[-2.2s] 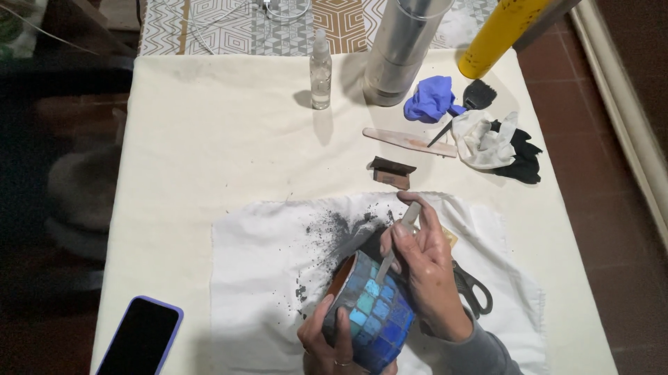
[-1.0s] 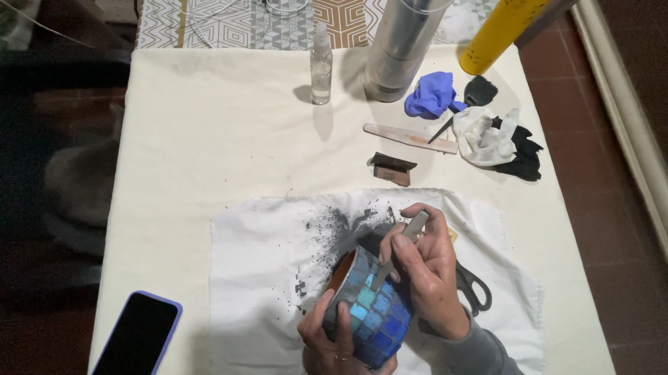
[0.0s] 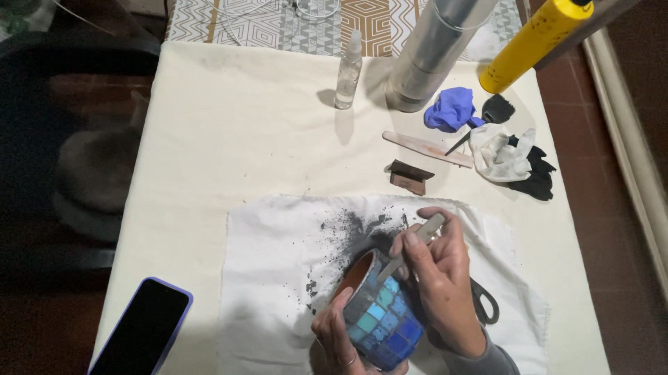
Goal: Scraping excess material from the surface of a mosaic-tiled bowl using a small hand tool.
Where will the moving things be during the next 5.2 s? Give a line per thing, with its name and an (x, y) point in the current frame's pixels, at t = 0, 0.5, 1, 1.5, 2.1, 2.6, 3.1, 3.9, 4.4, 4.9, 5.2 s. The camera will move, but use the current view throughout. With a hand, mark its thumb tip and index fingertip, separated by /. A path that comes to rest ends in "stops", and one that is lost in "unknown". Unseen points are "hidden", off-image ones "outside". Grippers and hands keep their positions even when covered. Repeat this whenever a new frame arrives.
left hand: (408, 340)/(343, 297) (404, 342)/(342, 294) (404, 337)/(341, 295) (406, 337)/(344, 292) (406, 337)/(344, 294) (405, 331)/(342, 296) (403, 328)/(342, 293) (407, 332)/(343, 292) stops
right hand: (407, 237)/(418, 210) (411, 246)/(425, 218) (414, 248)/(434, 228) (420, 244)/(439, 227) (399, 257)/(417, 237) (396, 253)/(417, 235) (398, 257)/(419, 238) (411, 247)/(433, 231) (408, 251)/(428, 234) (401, 255)/(418, 237) (413, 245)/(432, 231)

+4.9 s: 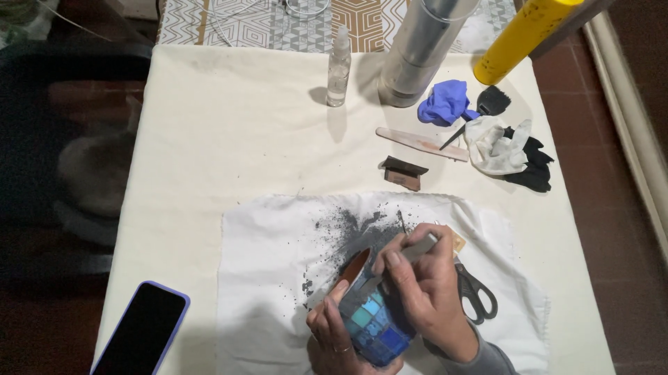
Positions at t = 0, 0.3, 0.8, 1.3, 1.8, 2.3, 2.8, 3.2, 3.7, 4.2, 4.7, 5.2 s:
right hand: (392, 257)/(408, 239) (404, 247)/(422, 232) (399, 249)/(417, 231) (388, 259)/(404, 237) (379, 272)/(399, 249) (381, 271)/(403, 252) (379, 270)/(400, 250) (379, 271)/(399, 247) (394, 252)/(411, 239) (396, 250)/(412, 234) (395, 249)/(408, 232) (400, 259)/(414, 243)

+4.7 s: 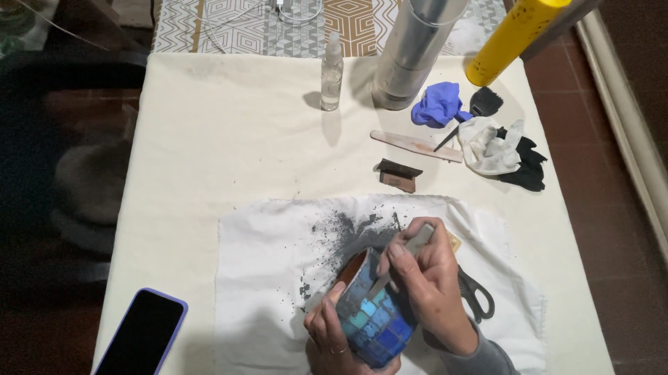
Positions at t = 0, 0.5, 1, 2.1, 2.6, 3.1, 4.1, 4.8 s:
blue mosaic-tiled bowl: (375, 308) (375, 309) (390, 298) (391, 309) (384, 307) (380, 300) stops
small metal scraping tool: (402, 259) (404, 267) (450, 234) (439, 247) (410, 237) stops
left hand: (399, 341)/(333, 294) (397, 333)/(334, 296) (401, 336)/(344, 290) (412, 334)/(341, 322) (416, 332)/(342, 314) (407, 340)/(347, 285) stops
right hand: (393, 249)/(406, 231) (398, 258)/(412, 243) (453, 221)/(470, 212) (449, 236)/(454, 203) (414, 223)/(412, 211) (408, 219)/(407, 213) (404, 223)/(410, 213) (403, 225)/(411, 216)

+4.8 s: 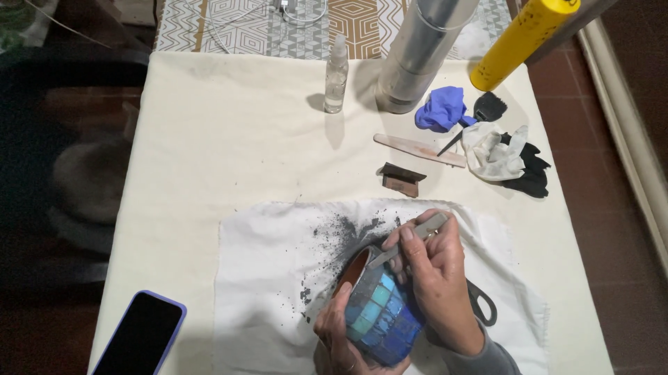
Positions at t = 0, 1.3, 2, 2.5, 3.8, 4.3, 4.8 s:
left hand: (409, 342)/(347, 295) (412, 342)/(348, 297) (409, 340)/(344, 305) (410, 340)/(344, 300) (405, 337)/(341, 307) stops

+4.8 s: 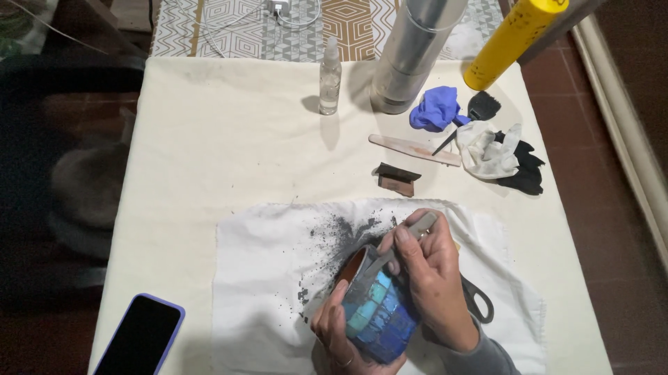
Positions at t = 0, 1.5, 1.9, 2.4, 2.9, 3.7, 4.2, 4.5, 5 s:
blue mosaic-tiled bowl: (377, 304) (377, 305) (377, 305) (382, 306) (376, 303) (369, 304) (380, 306) (397, 308) (391, 310)
small metal scraping tool: (401, 245) (396, 249) (397, 249) (436, 250) hidden hidden (434, 286) (450, 282) (498, 273)
left hand: (406, 336)/(338, 305) (407, 340)/(340, 303) (408, 338)/(341, 302) (406, 339)/(342, 305) (407, 334)/(341, 302) (374, 340)/(344, 303) (406, 320)/(335, 300) (413, 346)/(358, 303) (404, 343)/(329, 298)
right hand: (400, 233)/(405, 222) (390, 243)/(398, 227) (391, 240)/(401, 224) (435, 237)/(411, 250) (395, 301)/(392, 291) (387, 320)/(376, 279) (428, 294)/(406, 262) (462, 286)/(430, 266) (518, 268)/(501, 260)

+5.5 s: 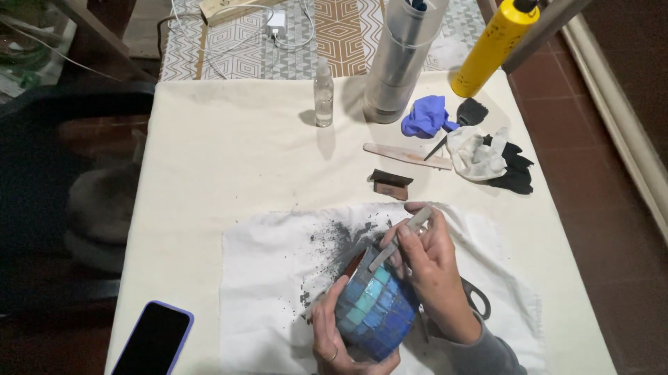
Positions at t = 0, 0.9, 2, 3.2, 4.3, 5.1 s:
left hand: (401, 331)/(327, 306) (395, 305)/(329, 289) (373, 295)/(340, 285) (382, 291)/(334, 289) (388, 298)/(336, 288) (389, 303)/(335, 289)
right hand: (412, 230)/(415, 209) (408, 222)/(411, 210) (397, 227)/(405, 217) (391, 231)/(398, 219) (403, 225)/(408, 215) (398, 225)/(402, 217)

